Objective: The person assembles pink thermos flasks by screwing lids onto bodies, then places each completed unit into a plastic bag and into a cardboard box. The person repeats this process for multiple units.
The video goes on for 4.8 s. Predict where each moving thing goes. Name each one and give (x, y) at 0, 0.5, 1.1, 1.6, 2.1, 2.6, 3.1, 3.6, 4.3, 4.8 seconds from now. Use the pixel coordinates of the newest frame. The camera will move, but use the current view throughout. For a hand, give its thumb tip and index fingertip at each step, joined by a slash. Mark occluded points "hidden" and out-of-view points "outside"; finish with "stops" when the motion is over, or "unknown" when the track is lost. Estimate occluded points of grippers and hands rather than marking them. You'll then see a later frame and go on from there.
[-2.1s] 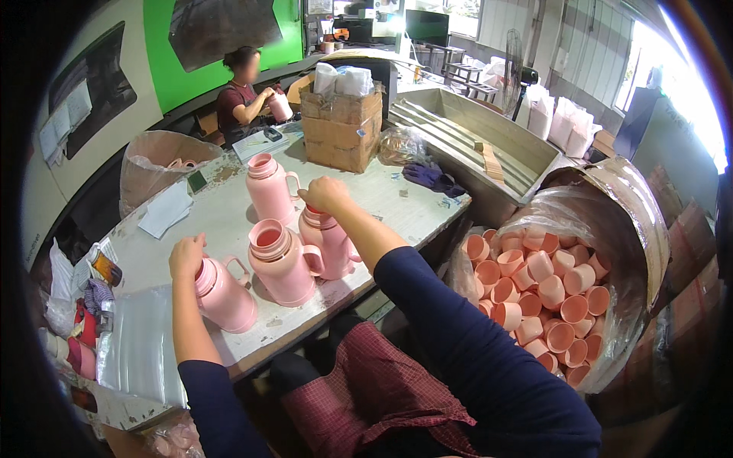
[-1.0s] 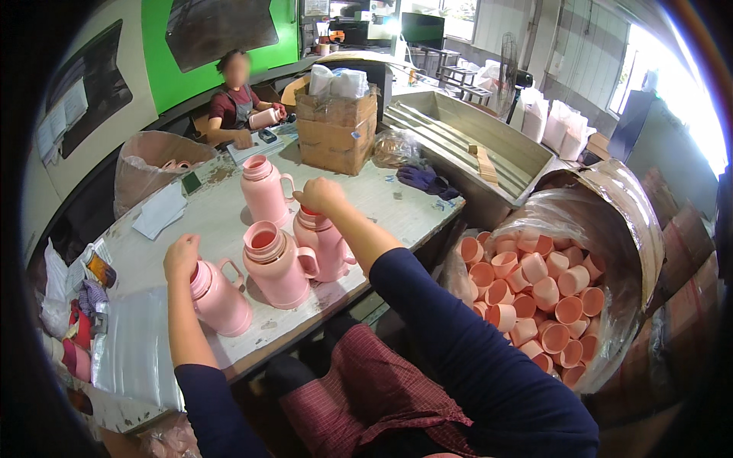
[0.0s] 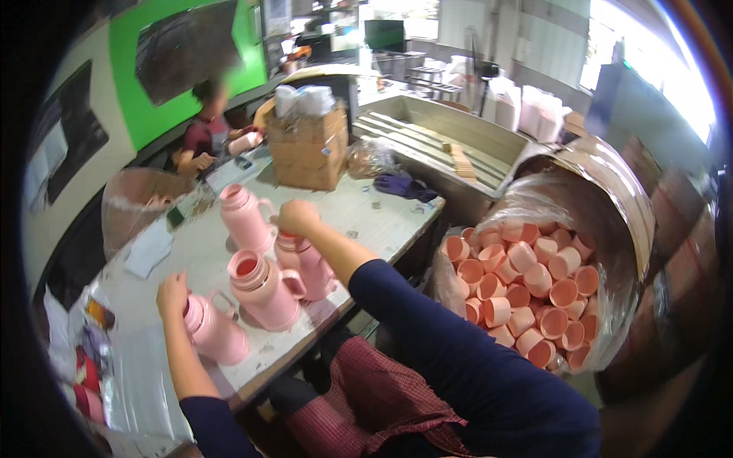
left hand: (182, 271)/(184, 284) (181, 271)/(183, 283) (181, 271)/(183, 283) (181, 273)/(180, 284) (179, 273)/(181, 286) (180, 274)/(178, 284) (180, 275)/(184, 287) (178, 273)/(176, 281) (177, 273)/(166, 268) (179, 278)/(160, 260)

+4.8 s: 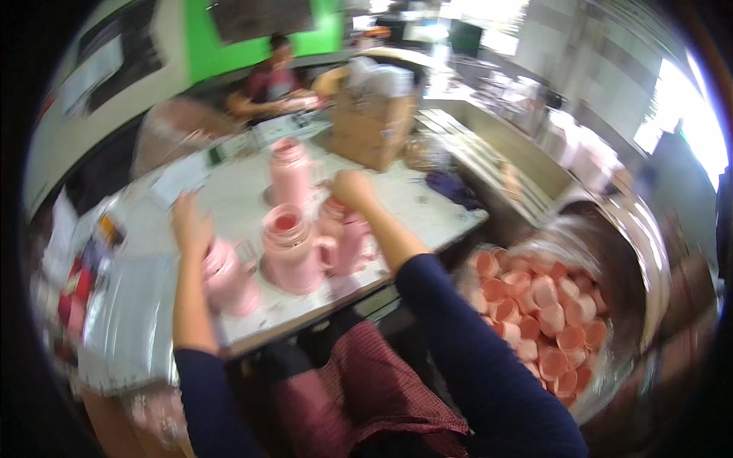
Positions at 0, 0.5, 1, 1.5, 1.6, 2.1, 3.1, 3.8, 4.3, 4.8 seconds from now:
pink thermos flask: (292, 252) (292, 252) (292, 252) (292, 252) (292, 252) (292, 252) (326, 399) (338, 401) (351, 401) (354, 404)
pink cup lid: hidden hidden hidden hidden hidden hidden hidden (461, 260) (317, 345) (330, 357)
left hand: (207, 215)/(192, 192) (213, 215)/(203, 201) (211, 210)/(203, 199) (222, 196)/(210, 164) (221, 197)/(209, 165) (308, 211)/(298, 194) (293, 350)/(296, 336) (298, 362)/(311, 347) (300, 349)/(305, 330) (321, 355)/(317, 341)
right hand: (322, 186)/(338, 186) (331, 178)/(348, 184) (330, 179)/(346, 182) (331, 179)/(346, 181) (330, 179)/(345, 181) (325, 181)/(339, 183) (429, 261)/(436, 249) (471, 268)/(473, 258) (348, 347)/(339, 347) (335, 340)/(325, 339)

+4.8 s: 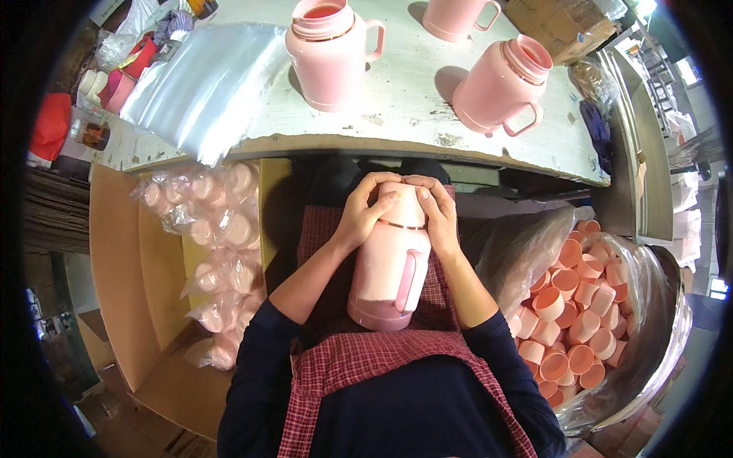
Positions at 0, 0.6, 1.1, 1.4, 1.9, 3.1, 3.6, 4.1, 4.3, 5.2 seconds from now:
pink cup lid: (401, 205) (404, 205) (407, 197) (406, 207) (405, 185) (389, 203) (399, 210) (412, 191) (394, 193) (413, 184)
clear plastic bag: hidden hidden hidden hidden hidden (213, 83) (304, 156) (339, 214) (359, 214) (360, 241)
left hand: (393, 198)/(397, 179) (388, 194)/(395, 181) (389, 284)/(361, 227) (384, 278)/(370, 211) (386, 271)/(357, 188) (244, 84)/(239, 89) (373, 180)/(380, 183) (369, 226)/(373, 231) (364, 258)/(365, 256) (386, 212)/(379, 203)
right hand: (420, 190)/(408, 183) (422, 186)/(409, 186) (424, 182)/(410, 181) (423, 197)/(407, 173) (422, 194)/(422, 146) (406, 196)/(387, 172) (396, 181)/(388, 176) (451, 230)/(453, 228) (430, 272)/(428, 261) (446, 220)/(441, 218)

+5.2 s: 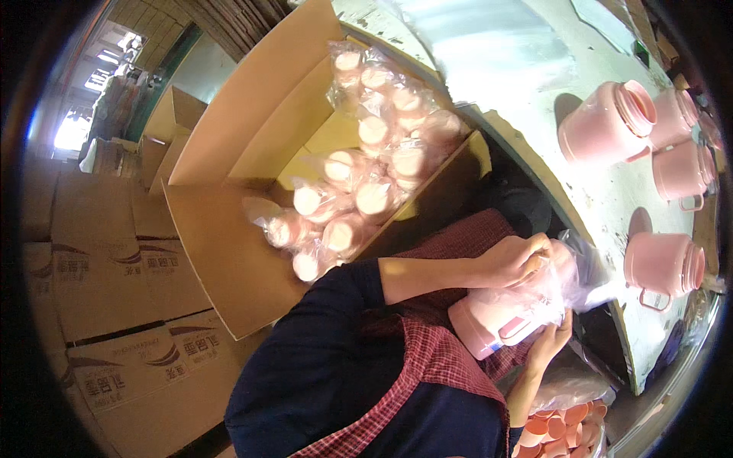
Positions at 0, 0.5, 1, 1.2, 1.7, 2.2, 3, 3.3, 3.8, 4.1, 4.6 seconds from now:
pink thermos flask: (504, 311) (503, 302) (496, 301) (495, 284) (306, 112) (336, 121) (365, 120) stops
pink thermos flask: (604, 126) (604, 126) (604, 126) (604, 126) (604, 126) (604, 126) (604, 126) (604, 126) (604, 126) (606, 130) (544, 203)
pink cup lid: (555, 263) (550, 267) (552, 263) (554, 253) (277, 140) (305, 127) (347, 109) stops
clear plastic bag: (544, 286) (532, 287) (534, 276) (522, 253) (290, 121) (332, 113) (361, 114) stops
left hand: (539, 269)/(539, 259) (504, 289)/(504, 279) (524, 319)/(536, 321) (514, 284)/(524, 288) (302, 105)/(298, 94) (353, 120)/(350, 117) (414, 165)/(422, 155) (476, 222)/(488, 219) (551, 197)/(562, 182) (619, 135)/(624, 98) (561, 132)/(575, 133)
right hand: (553, 311)/(552, 306) (551, 330)/(549, 317) (560, 317)/(552, 310) (588, 310)/(575, 304) (560, 286)/(562, 286) (560, 286)/(562, 287) (559, 285)/(561, 284) (554, 279)/(556, 280) (555, 284)/(558, 284) (550, 280)/(555, 281) (559, 283)/(561, 283)

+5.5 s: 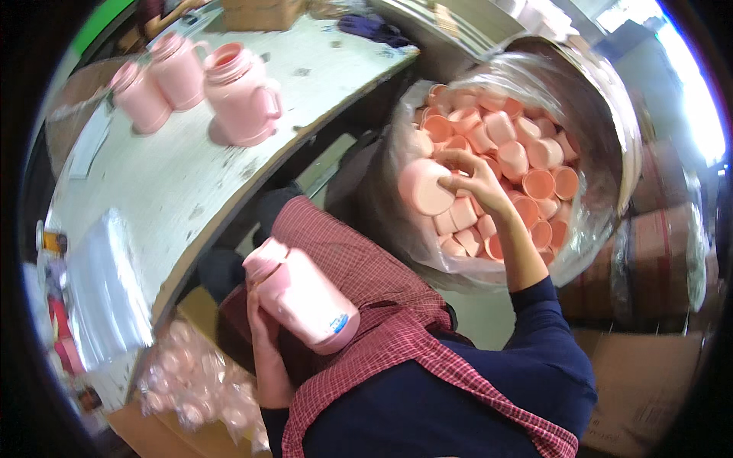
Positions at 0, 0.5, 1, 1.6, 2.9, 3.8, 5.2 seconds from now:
pink cup lid: (426, 187) (246, 260) (253, 257) (256, 254) (261, 254) stops
left hand: (249, 289)/(260, 264) (241, 291)/(220, 252) (246, 257)/(238, 248) (246, 255)/(243, 242) (245, 252)/(248, 244) (236, 254)/(239, 238) (244, 256)/(238, 240)
right hand: (441, 188)/(433, 163) (236, 237)/(229, 243) (243, 233)/(240, 243) (251, 230)/(246, 236) (256, 223)/(250, 236) (255, 230)/(242, 229) (258, 234)/(244, 222)

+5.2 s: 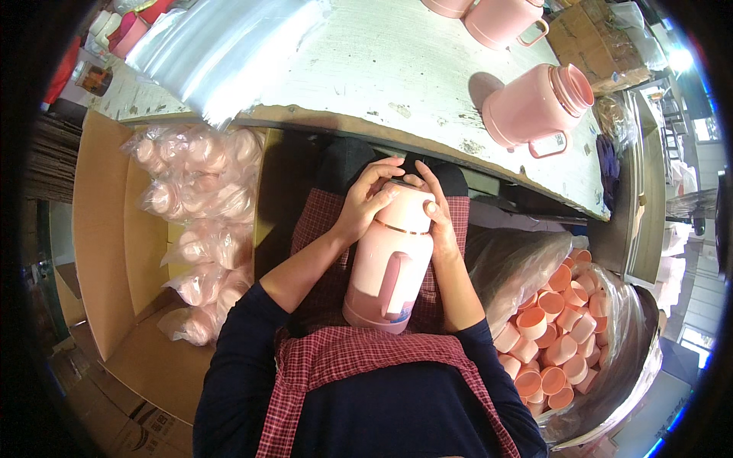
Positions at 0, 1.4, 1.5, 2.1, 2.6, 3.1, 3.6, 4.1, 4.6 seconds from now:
pink cup lid: (405, 208) (400, 206) (400, 206) (399, 202) (414, 198) (406, 202) (393, 210) (385, 206) (388, 195)
clear plastic bag: hidden (237, 41) (237, 41) (241, 47) (331, 104) (349, 116) (348, 122) (371, 161) (388, 168)
left hand: (392, 191)/(401, 174) (254, 46)/(246, 50) (252, 43)/(243, 50) (218, 39)/(228, 42) (408, 163)/(413, 162) (400, 176)/(409, 176) (378, 169)/(386, 171) (347, 220)/(347, 218) (337, 182)/(340, 186)
right hand: (430, 202)/(415, 166) (438, 192)/(401, 169) (437, 193)/(400, 170) (436, 179)/(401, 169) (421, 174)/(408, 170) (422, 177)/(404, 177) (405, 180)/(399, 175) (416, 230)/(416, 229) (431, 212)/(425, 214)

